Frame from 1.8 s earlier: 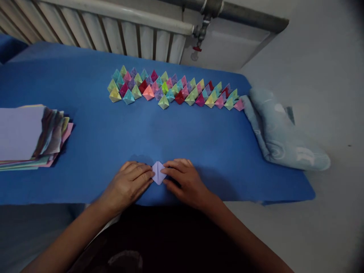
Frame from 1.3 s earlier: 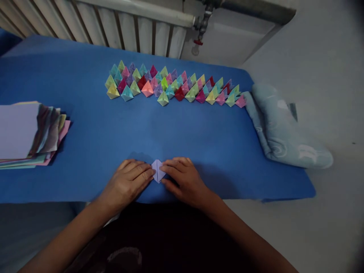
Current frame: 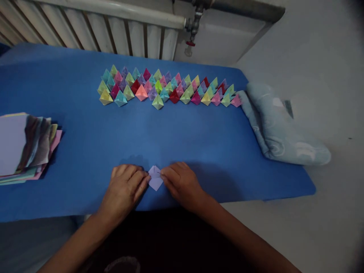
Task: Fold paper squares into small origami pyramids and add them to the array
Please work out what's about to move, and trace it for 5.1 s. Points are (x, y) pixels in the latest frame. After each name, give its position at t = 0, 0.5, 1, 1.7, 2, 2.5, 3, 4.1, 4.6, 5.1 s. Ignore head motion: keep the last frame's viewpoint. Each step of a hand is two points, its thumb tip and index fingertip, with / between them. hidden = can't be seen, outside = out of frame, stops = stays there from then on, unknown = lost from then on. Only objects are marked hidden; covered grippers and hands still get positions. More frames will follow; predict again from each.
folded lavender paper: (155, 177) (156, 178) (156, 177) (157, 180) (156, 181) (161, 167) (164, 170) (160, 174) stops
left hand: (149, 177)/(148, 176) (150, 174)/(147, 175) (147, 176)/(156, 172) (155, 171)/(160, 170) (150, 174)/(155, 172) (157, 167)/(148, 164) (160, 171)/(157, 164) (151, 181)/(159, 180) (154, 180)/(162, 182) (152, 180)/(163, 178)
right hand: (163, 175)/(160, 176) (163, 174)/(160, 174) (163, 174)/(160, 174) (172, 178)/(161, 174) (177, 176)/(169, 169) (170, 175)/(169, 170) (166, 175)/(165, 178) (170, 177)/(160, 172) (172, 181)/(160, 174) (171, 178)/(166, 174)

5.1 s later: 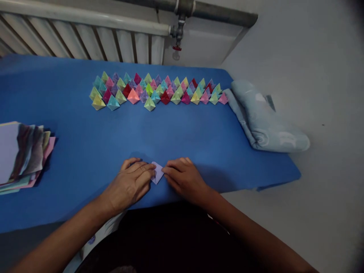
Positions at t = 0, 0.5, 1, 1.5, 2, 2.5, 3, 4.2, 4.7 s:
folded lavender paper: (157, 172) (158, 172) (158, 169) (158, 166) (156, 167) (157, 167) (157, 168) (151, 168) (152, 168)
left hand: (148, 178)/(159, 175) (152, 179)/(161, 173) (153, 178)/(160, 172) (154, 171)/(158, 169) (154, 167)/(156, 157) (155, 163)/(156, 156) (155, 163)/(155, 157) (140, 179)/(151, 172) (135, 182)/(150, 172)
right hand: (166, 174)/(161, 171) (166, 175)/(161, 172) (164, 170)/(162, 170) (163, 168)/(162, 170) (162, 166)/(162, 170) (162, 165)/(163, 169) (162, 166)/(165, 169) (155, 167)/(153, 168) (156, 168)/(154, 167)

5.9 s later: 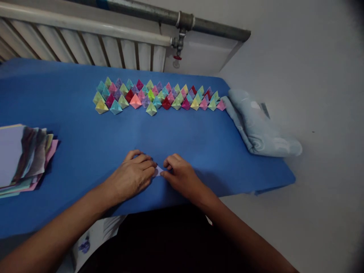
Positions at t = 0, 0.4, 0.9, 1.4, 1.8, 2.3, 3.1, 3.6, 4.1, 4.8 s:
folded lavender paper: (158, 171) (159, 171) (160, 171) (159, 167) (157, 162) (160, 163) (162, 171) (165, 175) (168, 177) (164, 181)
left hand: (152, 172)/(155, 174) (153, 175)/(158, 173) (155, 173)/(159, 172) (154, 167)/(157, 166) (155, 163)/(160, 159) (156, 163)/(158, 161) (163, 171)/(158, 166) (167, 181)/(160, 165) (166, 183)/(161, 190) (167, 185)/(159, 194)
right hand: (163, 172)/(163, 170) (168, 170)/(166, 171) (170, 167)/(171, 163) (170, 165)/(171, 164) (157, 167)/(162, 164) (164, 164)/(160, 161) (171, 174)/(160, 171) (173, 169)/(168, 171) (171, 168)/(173, 177) (165, 173)/(166, 182)

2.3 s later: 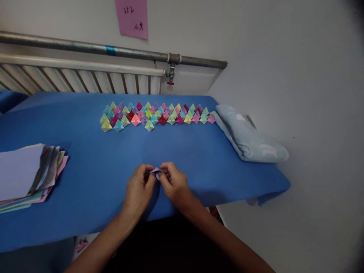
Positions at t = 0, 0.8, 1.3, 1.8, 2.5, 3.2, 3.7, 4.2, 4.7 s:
folded lavender paper: (156, 172) (158, 179) (160, 182) (163, 183) (160, 187) (154, 180) (156, 184) stops
left hand: (153, 172)/(154, 170) (158, 177)/(154, 174) (162, 186)/(157, 173) (161, 189)/(157, 196) (162, 190)/(155, 200) (157, 178)/(151, 187) (148, 182)/(155, 180) (152, 190)/(159, 187) (153, 187)/(158, 186)
right hand: (160, 172)/(157, 170) (166, 181)/(157, 178) (168, 176)/(164, 179) (165, 175)/(168, 184) (161, 180)/(162, 188) (162, 184)/(157, 183) (162, 187)/(156, 186) (164, 190)/(159, 187) (164, 186)/(161, 189)

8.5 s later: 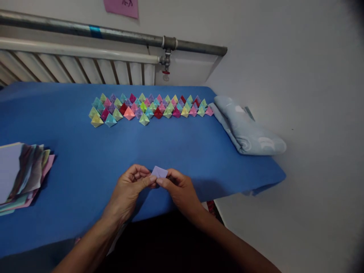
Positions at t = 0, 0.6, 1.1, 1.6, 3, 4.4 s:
left hand: (154, 175)/(148, 173) (155, 175)/(157, 176) (154, 185)/(158, 182) (155, 182)/(155, 180) (155, 177)/(160, 175) (155, 177)/(158, 177)
right hand: (158, 178)/(158, 183) (161, 175)/(159, 174) (164, 184)/(161, 180) (162, 180)/(162, 180) (162, 176)/(165, 178) (162, 178)/(166, 177)

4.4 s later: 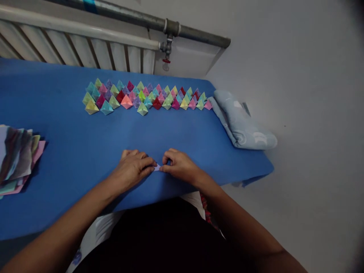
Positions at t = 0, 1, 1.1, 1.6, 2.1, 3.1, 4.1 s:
folded lavender paper: (157, 168) (158, 168) (158, 168) (157, 167) (154, 124) (152, 127) (149, 130)
left hand: (153, 167)/(156, 166) (154, 168)/(157, 167) (154, 168)/(157, 166) (154, 167)/(155, 162) (154, 124)/(152, 125) (149, 126)/(150, 126) (147, 128)/(150, 129)
right hand: (160, 167)/(164, 166) (159, 169)/(163, 165) (161, 169)/(163, 165) (163, 170)/(161, 169) (159, 127)/(157, 126) (153, 130)/(152, 128) (151, 131)/(148, 132)

